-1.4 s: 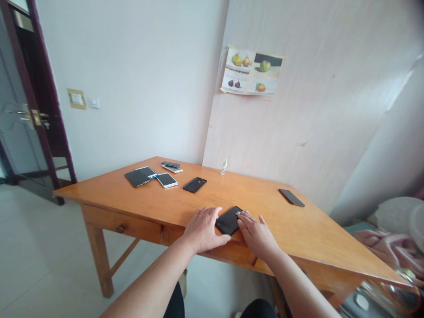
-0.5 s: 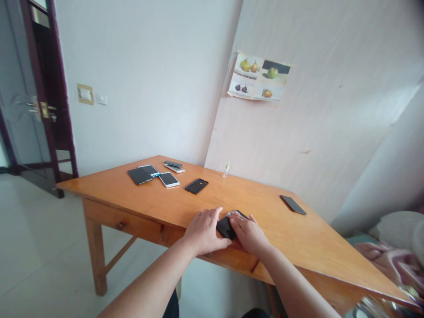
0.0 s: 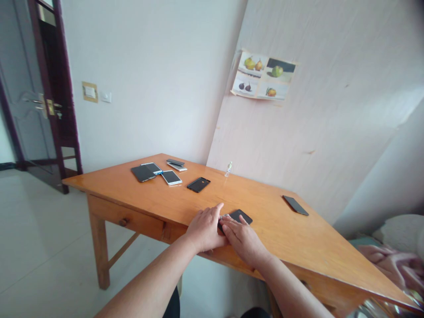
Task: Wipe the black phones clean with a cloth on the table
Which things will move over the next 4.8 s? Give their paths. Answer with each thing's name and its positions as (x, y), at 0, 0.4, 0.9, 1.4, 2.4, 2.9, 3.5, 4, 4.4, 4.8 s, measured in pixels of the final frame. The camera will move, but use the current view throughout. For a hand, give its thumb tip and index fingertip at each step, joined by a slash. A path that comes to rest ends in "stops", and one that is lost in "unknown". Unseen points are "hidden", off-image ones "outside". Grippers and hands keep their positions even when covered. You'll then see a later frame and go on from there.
small white cloth: (224, 219) (224, 217) (232, 226) (241, 211) (227, 217) (230, 222) (233, 227) (234, 227) (248, 218) (237, 219)
left hand: (226, 236)/(223, 205) (227, 237)/(222, 202) (232, 242)/(223, 202) (230, 242)/(220, 199) (228, 238)/(222, 200) (229, 237)/(222, 201) (225, 234)/(224, 205) (218, 227)/(223, 205) (218, 218)/(220, 202) (220, 210)/(217, 201)
right hand: (226, 227)/(217, 223) (226, 226)/(219, 222) (236, 235)/(226, 232) (239, 217)/(234, 213) (229, 229)/(225, 219) (231, 240)/(225, 227) (234, 248)/(228, 233) (235, 246)/(229, 231) (247, 226)/(242, 220) (239, 230)/(233, 222)

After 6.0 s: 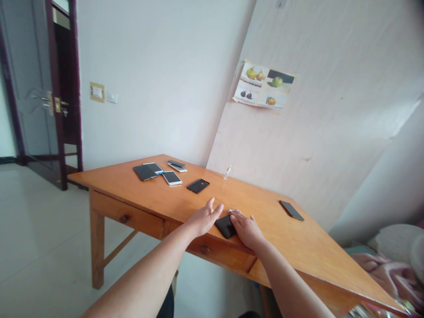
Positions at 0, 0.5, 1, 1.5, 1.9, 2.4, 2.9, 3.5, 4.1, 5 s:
black smartphone: (229, 224) (233, 223) (231, 224) (231, 224) (230, 222) (237, 220) (241, 218) (242, 220) stops
small white cloth: (234, 213) (226, 221) (243, 226) (240, 229) (239, 227) (242, 220) (248, 224) (243, 214) (217, 200) (224, 216)
left hand: (222, 207)/(213, 199) (224, 209)/(217, 203) (224, 211)/(220, 207) (225, 219)/(222, 211) (223, 233)/(224, 217) (238, 231)/(229, 220) (253, 237)/(252, 228) (246, 230)/(246, 220) (218, 200)/(213, 203) (231, 207)/(228, 203)
right hand: (233, 218)/(229, 213) (225, 238)/(219, 227) (248, 224)/(244, 222) (256, 223)/(252, 224) (246, 227)/(247, 231) (256, 226)/(252, 231) (261, 236)/(256, 232) (246, 240)/(244, 235) (247, 240)/(243, 231) (246, 240)/(244, 231)

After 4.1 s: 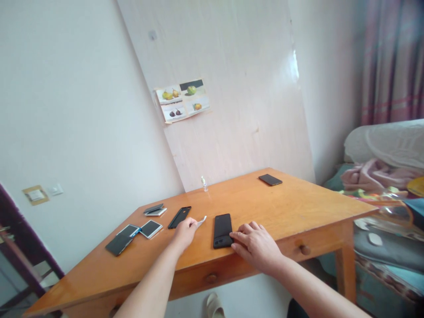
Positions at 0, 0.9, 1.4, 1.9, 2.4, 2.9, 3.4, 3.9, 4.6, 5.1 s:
small white cloth: (200, 222) (214, 232) (214, 234) (214, 216) (210, 240) (215, 220) (213, 230) (217, 225) (215, 233) (222, 224)
left hand: (199, 223)/(198, 228) (213, 221)/(211, 217) (226, 258)/(225, 237) (228, 224)/(222, 215) (224, 276)/(222, 242) (229, 230)/(224, 219) (229, 247)/(225, 229) (234, 239)/(228, 226) (231, 252)/(227, 232) (238, 235)/(235, 224)

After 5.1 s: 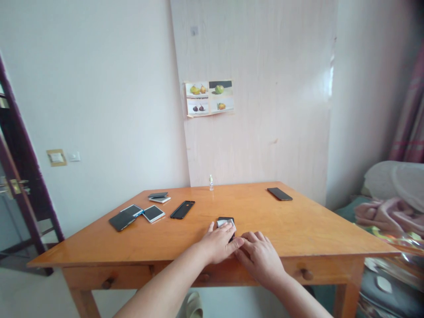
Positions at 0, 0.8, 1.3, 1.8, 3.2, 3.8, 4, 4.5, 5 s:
black smartphone: (227, 231) (224, 234) (226, 222) (227, 221) (222, 230) stops
small white cloth: (225, 225) (211, 228) (220, 216) (225, 218) (215, 239) (214, 239) (213, 241) (211, 238) (211, 236)
left hand: (241, 241)/(239, 229) (228, 255)/(222, 231) (232, 231)/(230, 225) (243, 228)/(240, 220) (212, 244)/(214, 240) (209, 242)/(212, 242) (208, 242)/(212, 243) (210, 239)/(210, 241) (209, 237)/(209, 240)

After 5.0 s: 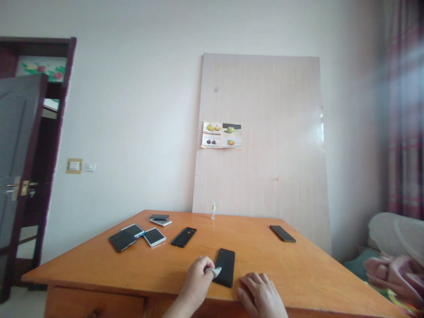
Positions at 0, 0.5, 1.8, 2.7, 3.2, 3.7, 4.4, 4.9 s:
black smartphone: (225, 266) (225, 266) (225, 266) (226, 267) (226, 249) (227, 244) stops
small white cloth: (214, 271) (211, 272) (210, 264) (250, 267) (258, 260) (246, 250) (236, 240) (233, 238)
left hand: (212, 272)/(212, 275) (208, 272)/(213, 270) (212, 263)/(207, 255) (235, 288)/(220, 257) (226, 262)/(219, 239) (227, 258)/(219, 235) stops
right hand: (241, 291)/(240, 288) (241, 291)/(240, 288) (243, 281)/(240, 271) (250, 267)/(250, 268) (257, 259)/(259, 259) (248, 247)/(247, 251) (239, 241)/(236, 243) (234, 243)/(231, 241)

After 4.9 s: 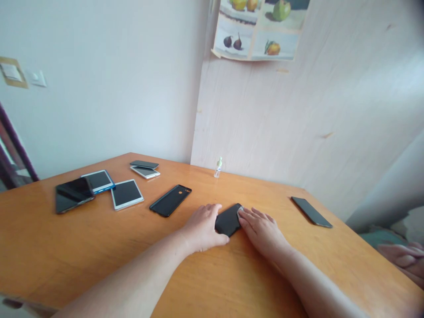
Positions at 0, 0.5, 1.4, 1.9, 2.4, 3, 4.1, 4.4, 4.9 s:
small white cloth: (240, 212) (242, 214) (233, 209) (224, 216) (227, 223) (239, 223) (225, 228) (243, 215) (242, 212)
left hand: (227, 240)/(223, 208) (225, 240)/(224, 206) (225, 240)/(219, 197) (227, 240)/(218, 197) (226, 240)/(221, 200) (224, 240)/(221, 202) stops
right hand: (242, 221)/(237, 213) (243, 219)/(237, 214) (235, 217)/(231, 210) (229, 225)/(222, 217) (233, 232)/(224, 224) (243, 231)/(234, 226) (232, 238)/(222, 230) (244, 223)/(239, 216) (243, 217)/(239, 212)

